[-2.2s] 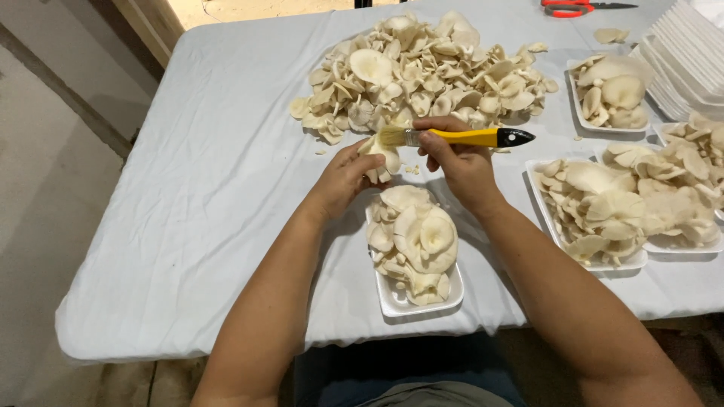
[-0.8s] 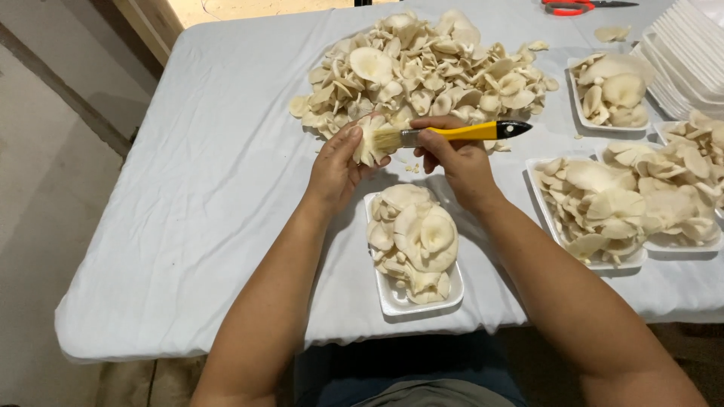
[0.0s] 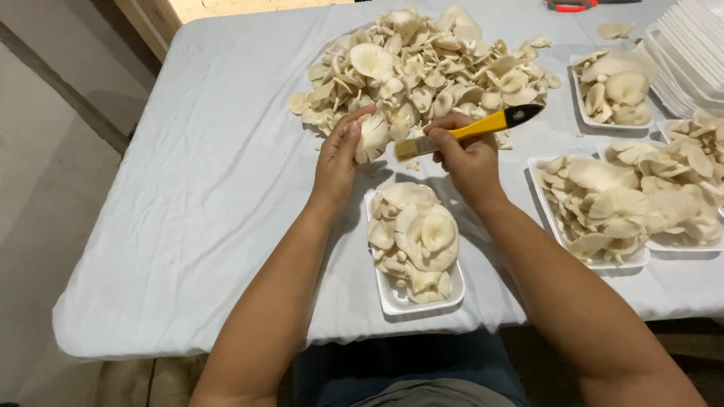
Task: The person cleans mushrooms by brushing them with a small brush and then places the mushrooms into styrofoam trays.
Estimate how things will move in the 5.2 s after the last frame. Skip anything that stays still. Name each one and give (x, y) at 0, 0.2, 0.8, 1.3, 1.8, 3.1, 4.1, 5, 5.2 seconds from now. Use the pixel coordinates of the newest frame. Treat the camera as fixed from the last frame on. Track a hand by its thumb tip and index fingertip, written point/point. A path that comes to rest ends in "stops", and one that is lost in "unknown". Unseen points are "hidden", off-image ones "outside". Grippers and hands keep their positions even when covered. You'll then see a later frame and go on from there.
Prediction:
yellow-handled brush: (467, 131) (474, 128) (481, 126) (482, 124) (478, 126) (472, 127) (473, 126) (448, 138) (462, 132)
large ribbed oyster mushroom: (371, 137) (363, 150) (414, 171) (407, 205) stops
tiny oyster mushroom: hidden hidden hidden hidden hidden (336, 138) (350, 165) (370, 142) (368, 139)
left hand: (343, 121)/(360, 105) (353, 135)/(362, 123) (397, 165)/(399, 134) (367, 155)/(371, 154) (326, 147)/(322, 117) (333, 144)/(332, 139) (293, 128)/(296, 132) (372, 150)/(373, 125) (368, 147)/(373, 127)
right hand: (431, 129)/(425, 129) (437, 124)/(432, 125) (446, 118)/(439, 120) (447, 115)/(440, 119) (444, 120)/(438, 122) (438, 123)/(430, 125) (438, 122)/(432, 124) (420, 136)/(410, 125) (429, 130)/(421, 120)

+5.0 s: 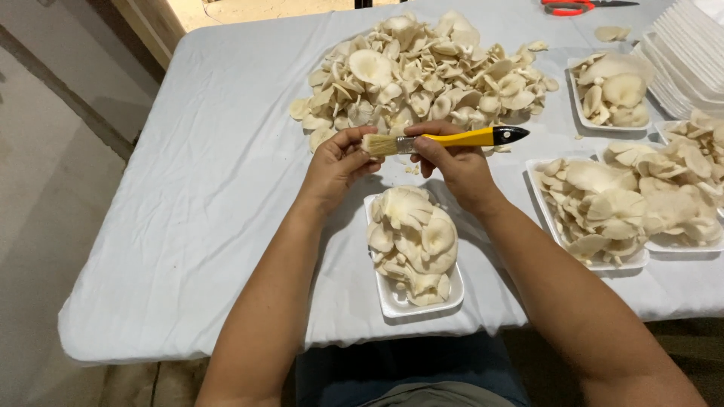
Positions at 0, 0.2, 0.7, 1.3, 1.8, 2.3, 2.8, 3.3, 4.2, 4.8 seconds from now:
yellow-handled brush: (446, 140) (459, 135) (465, 132) (461, 134) (466, 133) (457, 137) (436, 157) (431, 158) (444, 153) (468, 139)
tiny oyster mushroom: (369, 145) (367, 142) (371, 144) (370, 146) (372, 146) (378, 148) (394, 151) (399, 155) (372, 138) (398, 190)
left hand: (371, 153)/(372, 128) (367, 150)/(371, 131) (370, 153)/(379, 135) (367, 154)/(377, 134) (367, 155)/(375, 142) (373, 157)/(381, 144) (388, 157)/(396, 145) (392, 161)/(401, 149) (370, 148)/(372, 125) (404, 176)/(412, 163)
right hand: (418, 139)/(408, 128) (426, 133)/(419, 123) (434, 127)/(425, 116) (430, 131)/(421, 118) (437, 126)/(427, 114) (422, 128)/(418, 112) (407, 145)/(406, 129) (411, 147)/(410, 133) (416, 141)/(405, 131) (439, 122)/(430, 118)

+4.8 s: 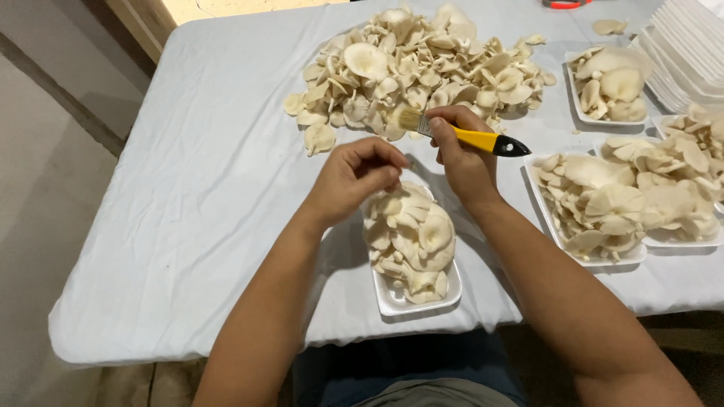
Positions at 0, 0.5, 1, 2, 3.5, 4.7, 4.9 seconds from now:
yellow-handled brush: (464, 136) (459, 137) (463, 137) (462, 136) (463, 131) (438, 150) (438, 148)
tiny oyster mushroom: (394, 188) (389, 206) (389, 209) (417, 214) stops
round-capped oyster mushroom: (319, 138) (319, 138) (319, 138) (319, 138) (359, 127) (358, 121) (359, 120)
left hand: (400, 173)/(407, 160) (351, 140)/(356, 140) (392, 210)/(391, 207) (273, 113)/(272, 118) (362, 151)/(366, 131) (351, 132)/(357, 126) (353, 129)/(361, 123)
right hand: (434, 118)/(426, 114) (430, 123)/(422, 118) (435, 120)/(425, 117) (432, 120)/(424, 117) (438, 120)/(430, 106) (406, 148)/(394, 139) (408, 145)/(397, 133)

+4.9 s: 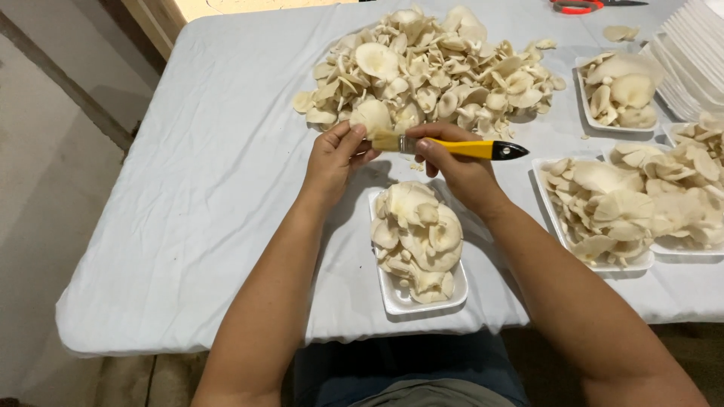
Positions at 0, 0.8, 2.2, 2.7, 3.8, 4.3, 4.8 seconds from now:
yellow-handled brush: (449, 147) (470, 136) (471, 129) (481, 128) (481, 129) (581, 108) hidden
round-capped oyster mushroom: (370, 118) (361, 121) (391, 162) (418, 178) (425, 240) stops
left hand: (364, 126)/(372, 120) (361, 141)/(365, 120) (398, 152)/(399, 137) (415, 178)/(411, 142) (447, 249)/(453, 241) (416, 184)/(424, 164) (390, 282)/(370, 226)
right hand: (419, 143)/(408, 131) (440, 127)/(429, 119) (443, 120)/(438, 106) (456, 113)/(449, 106) (457, 112)/(449, 107) (626, 81)/(544, 66) unknown

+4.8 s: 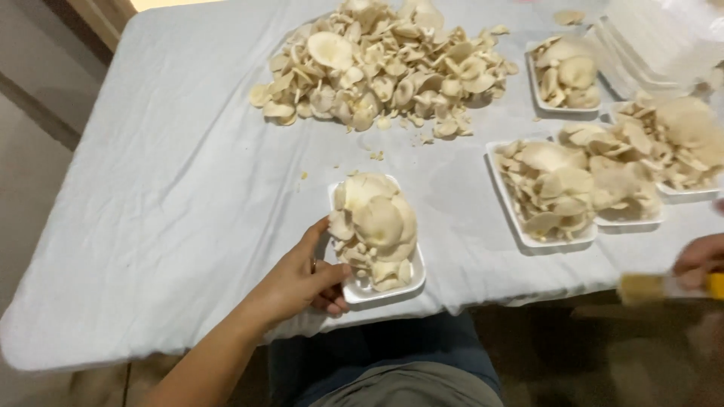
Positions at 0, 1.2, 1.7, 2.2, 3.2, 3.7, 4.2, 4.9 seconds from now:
yellow-handled brush: hidden outside (701, 72) (537, 91) (642, 387) (661, 381) (657, 375) (556, 324)
round-capped oyster mushroom: (379, 222) (489, 194) (493, 188) (493, 188) (493, 188) (491, 184) (467, 164) (471, 180)
styrofoam tray filled with mushrooms: (376, 239) (476, 208) (468, 194) (468, 194) (478, 205) (476, 201) (454, 190) (457, 198)
empty white styrofoam tray: hidden (689, 16) (643, 2) outside (359, 234) stops
left hand: (349, 271)/(330, 218) (454, 241)/(427, 189) (395, 236)/(404, 230) (297, 139)/(315, 160) (468, 255)/(435, 204) (459, 234)/(445, 212) (437, 223)/(430, 202) (408, 137)/(405, 147)

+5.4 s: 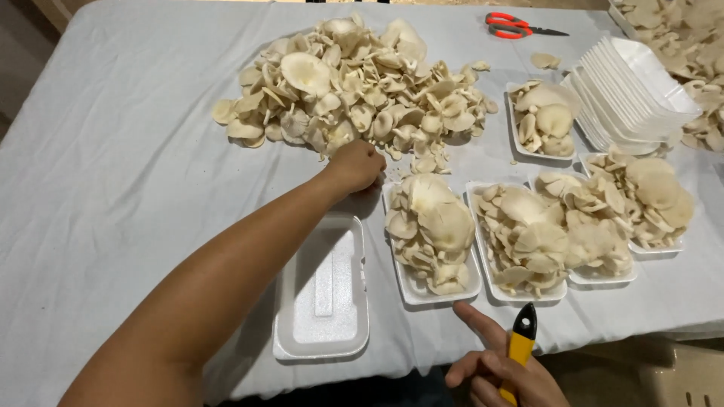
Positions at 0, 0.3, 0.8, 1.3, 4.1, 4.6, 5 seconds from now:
round-capped oyster mushroom: (448, 226) (450, 225) (448, 225) (445, 215) (80, 77) stops
styrofoam tray filled with mushrooms: (432, 241) (434, 241) (433, 241) (430, 231) (124, 98) stops
left hand: (382, 163)/(383, 180) (399, 162)/(398, 184) (409, 172)/(394, 187) (395, 169)/(387, 188) (255, 194)/(250, 163) outside (227, 180)/(200, 148)
right hand: (486, 349)/(461, 309) (488, 341)/(462, 305) (489, 337)/(462, 302) (497, 342)/(471, 295) unknown

